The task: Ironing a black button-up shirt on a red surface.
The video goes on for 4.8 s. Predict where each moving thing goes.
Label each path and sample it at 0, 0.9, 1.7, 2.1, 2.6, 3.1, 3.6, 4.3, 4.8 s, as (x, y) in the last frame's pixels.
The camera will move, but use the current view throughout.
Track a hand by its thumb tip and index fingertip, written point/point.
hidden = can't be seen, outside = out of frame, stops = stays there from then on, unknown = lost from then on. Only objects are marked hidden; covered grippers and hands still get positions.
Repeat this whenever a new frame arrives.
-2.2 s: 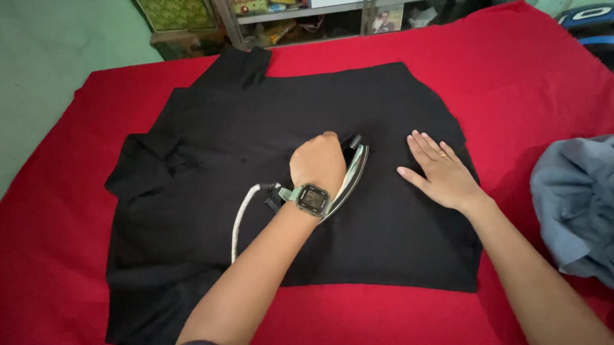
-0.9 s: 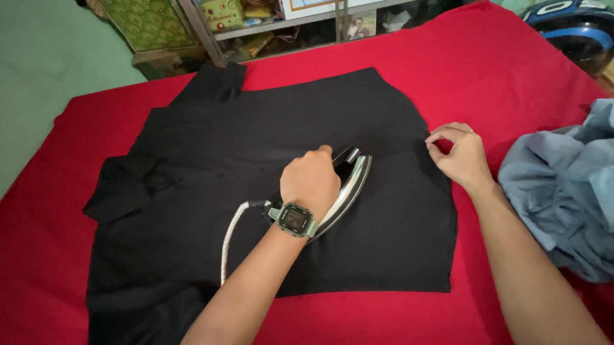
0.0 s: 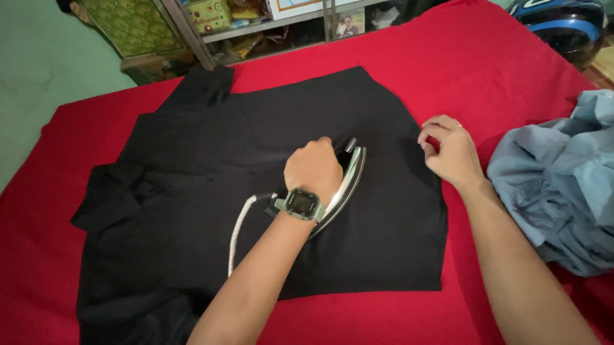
black and chrome clothes iron: (325, 187) (369, 172) (380, 164) (369, 170) (327, 191) (288, 201) (342, 189) (351, 191) (255, 213)
left hand: (325, 157)/(326, 154) (378, 142)/(376, 145) (390, 139)/(390, 139) (378, 145)/(378, 146) (328, 163)/(330, 162) (286, 176)/(293, 170) (349, 161)/(353, 159) (360, 168)/(361, 168) (255, 189)/(263, 180)
right hand: (428, 147)/(424, 139) (429, 142)/(431, 137) (432, 142)/(436, 137) (427, 144)/(435, 139) (426, 144)/(434, 140) (427, 143)/(435, 138) (428, 143)/(434, 138) (409, 145)/(410, 126) (351, 186)/(355, 155)

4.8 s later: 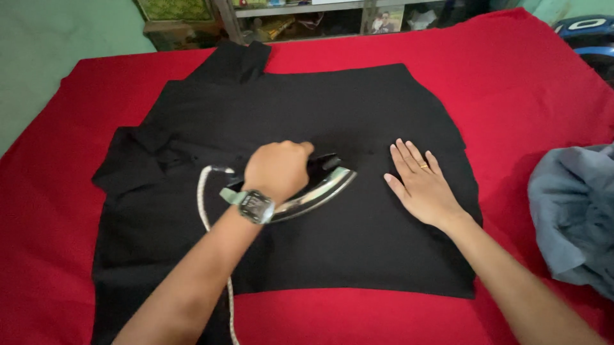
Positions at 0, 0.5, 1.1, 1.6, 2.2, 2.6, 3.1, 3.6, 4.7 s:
black and chrome clothes iron: (294, 188) (203, 189) (163, 196) (228, 210) (251, 224) (160, 215) (149, 235) (214, 251) (357, 259)
left hand: (298, 164)/(305, 157) (204, 167)/(214, 154) (163, 176)/(175, 155) (233, 197)/(249, 179) (259, 209)/(272, 198) (159, 197)/(174, 177) (151, 223)/(167, 203) (211, 247)/(235, 225) (368, 247)/(380, 241)
right hand: (388, 178)/(396, 147) (387, 179)/(396, 148) (368, 189)/(379, 154) (345, 207)/(350, 173) (346, 209)/(351, 174) (346, 208)/(351, 174) (349, 210)/(355, 175) (353, 210)/(360, 174) (435, 220)/(444, 181)

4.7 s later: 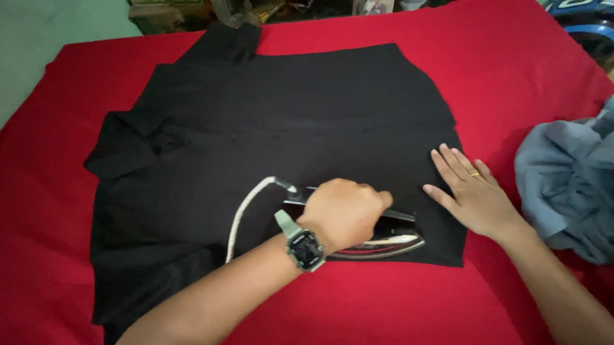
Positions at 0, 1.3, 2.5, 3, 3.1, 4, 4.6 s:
black and chrome clothes iron: (355, 228) (336, 208) (335, 187) (304, 178) (314, 176) (325, 166) (208, 175)
left hand: (366, 216)/(377, 210) (349, 190)/(361, 182) (345, 166)/(350, 159) (310, 153)/(317, 150) (320, 153)/(328, 146) (339, 143)/(346, 138) (207, 152)/(219, 140)
right hand: (429, 191)/(437, 153) (461, 180)/(460, 149) (437, 200)/(437, 159) (454, 182)/(452, 151) (457, 179)/(454, 151) (457, 183)/(458, 150) (398, 217)/(404, 176)

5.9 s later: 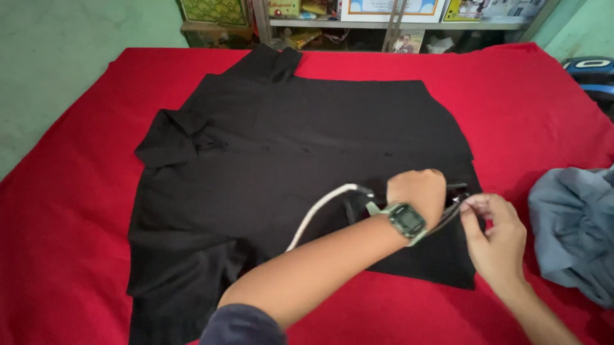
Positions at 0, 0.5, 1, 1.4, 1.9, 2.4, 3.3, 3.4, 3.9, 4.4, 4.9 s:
black and chrome clothes iron: (420, 211) (412, 220) (426, 229) (470, 235) (449, 179) (442, 150) (429, 111) (420, 112) (416, 109) (391, 104) (374, 110)
left hand: (433, 189)/(430, 188) (346, 135)/(336, 123) (296, 159)/(287, 138) (295, 159)/(287, 138) (295, 160)/(289, 141) (297, 162)/(292, 142) (298, 161)/(293, 140) (297, 161)/(292, 140) (296, 160)/(290, 140) stops
right hand: (466, 206)/(471, 203) (454, 204)/(433, 208) (458, 192)/(444, 199) (483, 199)/(474, 208) (439, 149)/(443, 159) (433, 121)/(449, 114) (421, 81)/(441, 77) (412, 85)/(430, 77) (406, 82)/(425, 75) (380, 81)/(395, 71) (362, 91)/(374, 79)

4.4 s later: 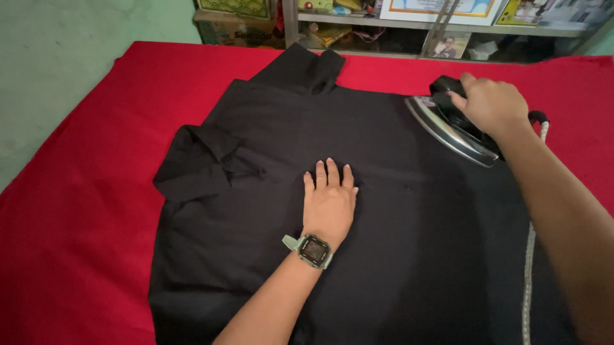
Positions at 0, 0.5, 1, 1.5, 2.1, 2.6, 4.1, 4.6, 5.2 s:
black and chrome clothes iron: (459, 123) (440, 129) (410, 119) (391, 108) (453, 120) (488, 135) (458, 154) (492, 157) (396, 158)
left hand: (354, 188)/(345, 164) (353, 187)/(343, 167) (356, 185)/(342, 161) (356, 185)/(341, 159) (355, 185)/(341, 158) (345, 178)/(317, 158) (336, 175)/(313, 157) (334, 177)/(311, 157) (329, 178)/(306, 160)
right hand: (450, 96)/(466, 85) (428, 108)/(442, 93) (397, 99)/(410, 85) (378, 85)/(396, 73) (444, 93)/(466, 83) (480, 111)/(505, 104) (446, 138)/(461, 121) (483, 138)/(498, 124) (386, 145)/(395, 128)

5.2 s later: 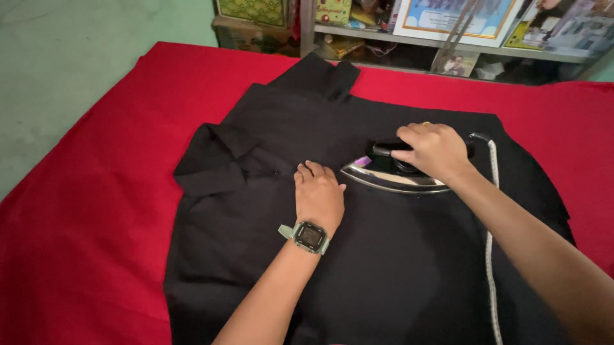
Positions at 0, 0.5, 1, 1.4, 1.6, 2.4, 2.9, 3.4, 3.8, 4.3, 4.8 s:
black and chrome clothes iron: (405, 167) (346, 156) (322, 151) (293, 145) (283, 140) (319, 132) (298, 124) (308, 125) (358, 132) (385, 154) (335, 155)
left hand: (340, 184)/(319, 164) (254, 155)/(251, 156) (246, 165)/(243, 158) (243, 166)/(241, 161) (242, 167)/(240, 162) (243, 166)/(240, 161) (242, 169)/(241, 161) (242, 170)/(246, 161) (242, 168)/(246, 160) (238, 169)/(243, 158) (236, 170)/(241, 157)
right hand: (396, 154)/(405, 138) (335, 144)/(344, 128) (307, 139)/(315, 126) (275, 132)/(286, 119) (267, 122)/(278, 111) (304, 110)/(319, 101) (282, 105)/(295, 95) (297, 104)/(310, 95) (347, 109)/(363, 102) (377, 138)/(385, 123) (322, 143)/(325, 125)

